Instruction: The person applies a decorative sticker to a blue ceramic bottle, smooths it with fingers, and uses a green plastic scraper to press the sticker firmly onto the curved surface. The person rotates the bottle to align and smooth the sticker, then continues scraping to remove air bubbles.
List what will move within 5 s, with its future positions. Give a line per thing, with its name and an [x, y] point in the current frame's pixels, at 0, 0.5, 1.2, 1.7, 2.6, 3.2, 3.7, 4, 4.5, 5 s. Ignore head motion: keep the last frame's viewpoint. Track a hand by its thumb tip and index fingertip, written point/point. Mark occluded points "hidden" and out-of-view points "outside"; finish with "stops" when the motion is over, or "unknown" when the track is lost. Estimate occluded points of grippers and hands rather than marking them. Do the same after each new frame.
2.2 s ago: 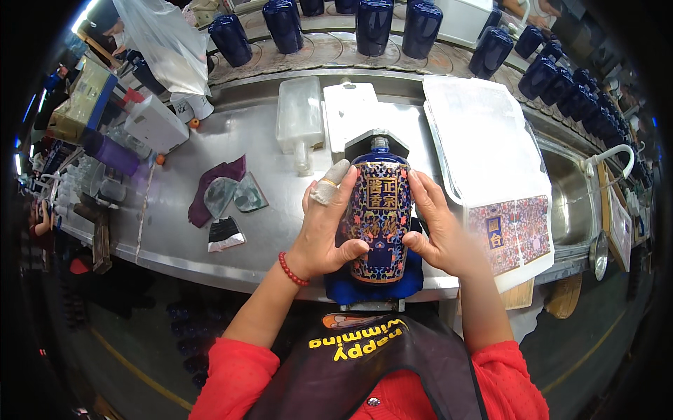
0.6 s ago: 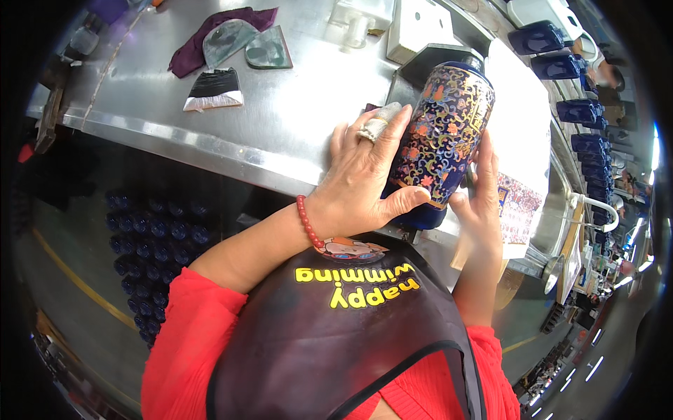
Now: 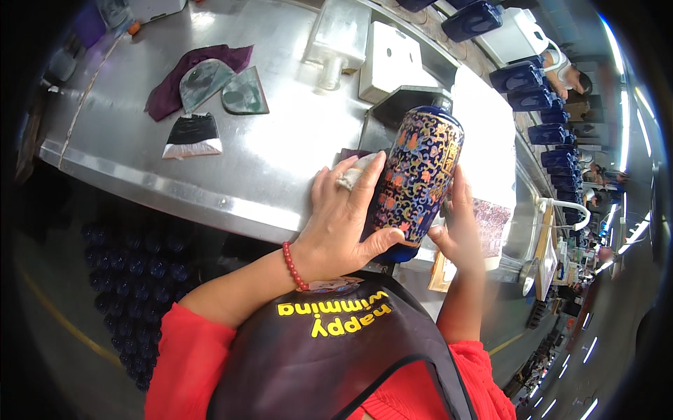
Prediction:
green plastic scraper: hidden [458, 189] hidden hidden hidden hidden hidden hidden [433, 229] [434, 231]
left hand: [402, 239]/[380, 154] [410, 239]/[404, 155] [432, 212]/[419, 123] [433, 205]/[411, 113] [424, 193]/[404, 114] [386, 251]/[374, 151] [372, 277]/[380, 208] [368, 272]/[379, 219] [388, 229]/[428, 178] [398, 231]/[407, 160]
right hand: [426, 229]/[455, 164] [433, 211]/[462, 145] [433, 211]/[462, 143] [434, 211]/[463, 144] [436, 207]/[462, 143] [435, 213]/[464, 153] [428, 237]/[460, 178] [421, 244]/[453, 187] [400, 231]/[445, 187] [391, 248]/[415, 224]

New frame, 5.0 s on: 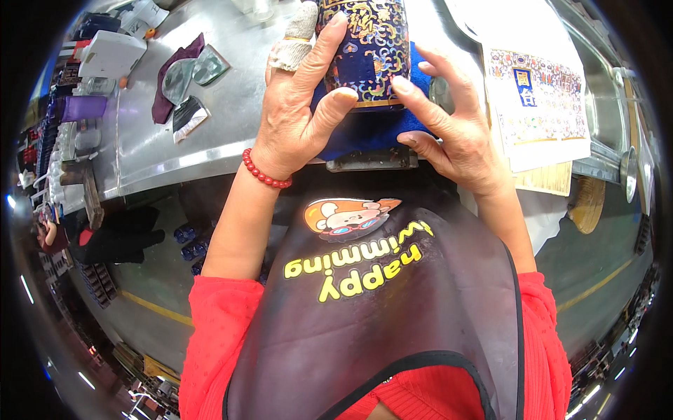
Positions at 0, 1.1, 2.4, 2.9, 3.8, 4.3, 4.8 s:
blue ceramic bottle with patterned sticker: [367, 47] [354, 37] [357, 34] [360, 36] [360, 43] [361, 27] [359, 26]
left hand: [358, 102]/[334, 25] [369, 118]/[307, 33] [376, 110]/[318, 7] [357, 19]/outside [379, 34]/outside [337, 18]/outside unknown
right hand: [405, 136]/[389, 88] [393, 120]/[422, 34] [394, 120]/[402, 54] [394, 40]/outside [379, 24]/outside [388, 30]/outside [408, 42]/outside

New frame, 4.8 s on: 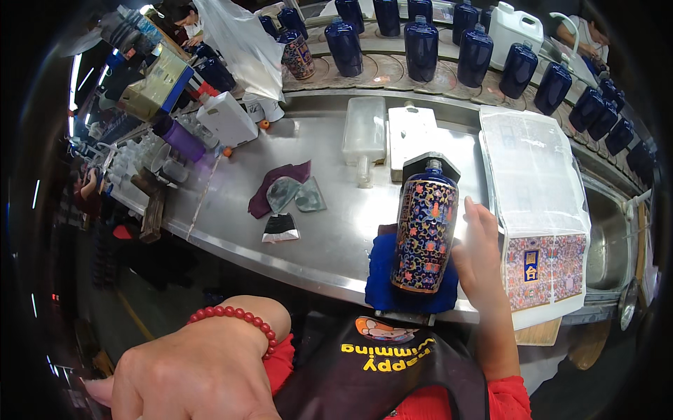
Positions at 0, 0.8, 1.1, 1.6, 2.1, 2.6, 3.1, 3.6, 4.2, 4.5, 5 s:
right hand: [450, 249]/[468, 199] [455, 277]/[481, 225] [456, 273]/[478, 222] [446, 242]/[464, 197] [436, 233]/[448, 188] [438, 235]/[451, 190] [435, 234]/[448, 189] [435, 235]/[449, 190] [439, 240]/[450, 195] [436, 243]/[447, 198] [435, 249]/[445, 201]

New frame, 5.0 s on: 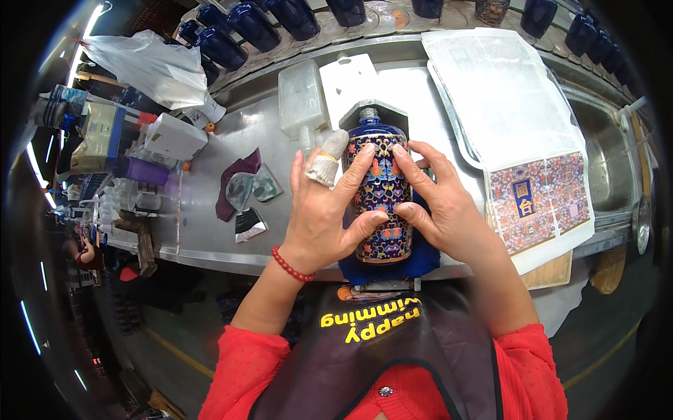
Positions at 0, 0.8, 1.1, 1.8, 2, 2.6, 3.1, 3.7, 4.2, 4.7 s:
green plastic scraper: hidden hidden hidden hidden hidden [439, 189] [436, 185] [432, 172] stops
left hand: [387, 218]/[373, 150] [388, 232]/[372, 164] [389, 231]/[373, 165] [386, 216]/[370, 162] [385, 211]/[367, 161] [353, 167]/[356, 141] [361, 188]/[376, 165] [357, 158]/[354, 135] [362, 154]/[362, 130] [363, 154]/[362, 130]
right hand: [397, 208]/[394, 152] [396, 220]/[396, 159] [395, 225]/[397, 159] [397, 229]/[401, 163] [402, 229]/[401, 160] [443, 190]/[438, 155] [438, 183]/[436, 156] [431, 159]/[425, 136] [426, 166]/[414, 144] [425, 165]/[412, 140]

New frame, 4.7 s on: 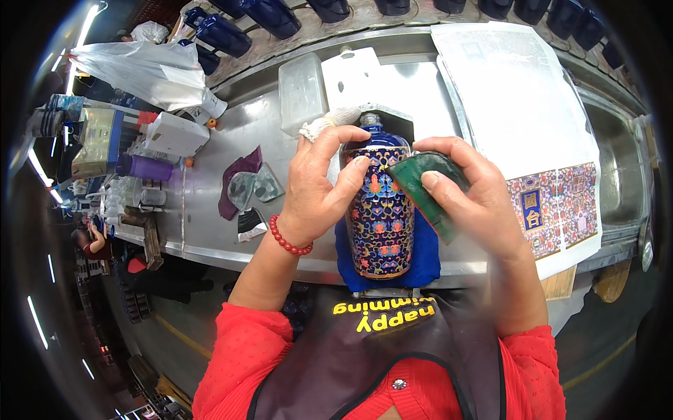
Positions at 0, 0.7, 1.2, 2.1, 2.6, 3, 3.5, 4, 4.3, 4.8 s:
green plastic scraper: [430, 186] [432, 177] [432, 165] [433, 164] [437, 171] [425, 172] [428, 179] [433, 173] [436, 169] [391, 204]
left hand: [363, 164]/[363, 137] [358, 159]/[362, 139] [360, 161]/[373, 145] [360, 156]/[368, 145] [343, 169]/[348, 161] [350, 171]/[359, 145] [345, 182]/[368, 172] [335, 191]/[368, 176] [338, 196]/[369, 179] [346, 200]/[374, 186]
right hand: [429, 179]/[417, 150] [429, 170]/[416, 142] [430, 150]/[423, 129] [429, 151]/[417, 128] [432, 158]/[422, 135] [420, 162]/[407, 139] [430, 171]/[417, 144] [431, 183]/[423, 150] [435, 173]/[433, 137] [406, 235]/[386, 214]

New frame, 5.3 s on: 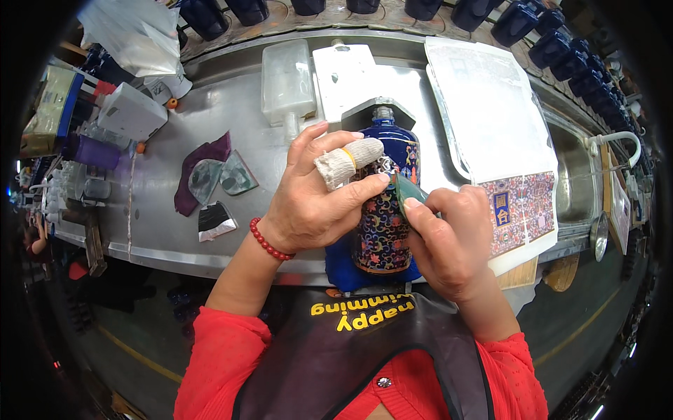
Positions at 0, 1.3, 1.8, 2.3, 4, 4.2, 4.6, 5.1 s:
green plastic scraper: [412, 195] [443, 194] [459, 155] [465, 172] [466, 179] stops
left hand: [350, 193]/[385, 179] [353, 189]/[379, 172] [383, 159]/[381, 135] [382, 161]/[384, 128] [376, 159]/[377, 127] [379, 158]/[378, 126] [382, 160]/[378, 125] [357, 154]/[355, 131]
right hand: [416, 229]/[411, 204] [441, 204]/[443, 181] [457, 155]/[456, 137] [466, 176]/[465, 158] [465, 182]/[468, 166] unknown

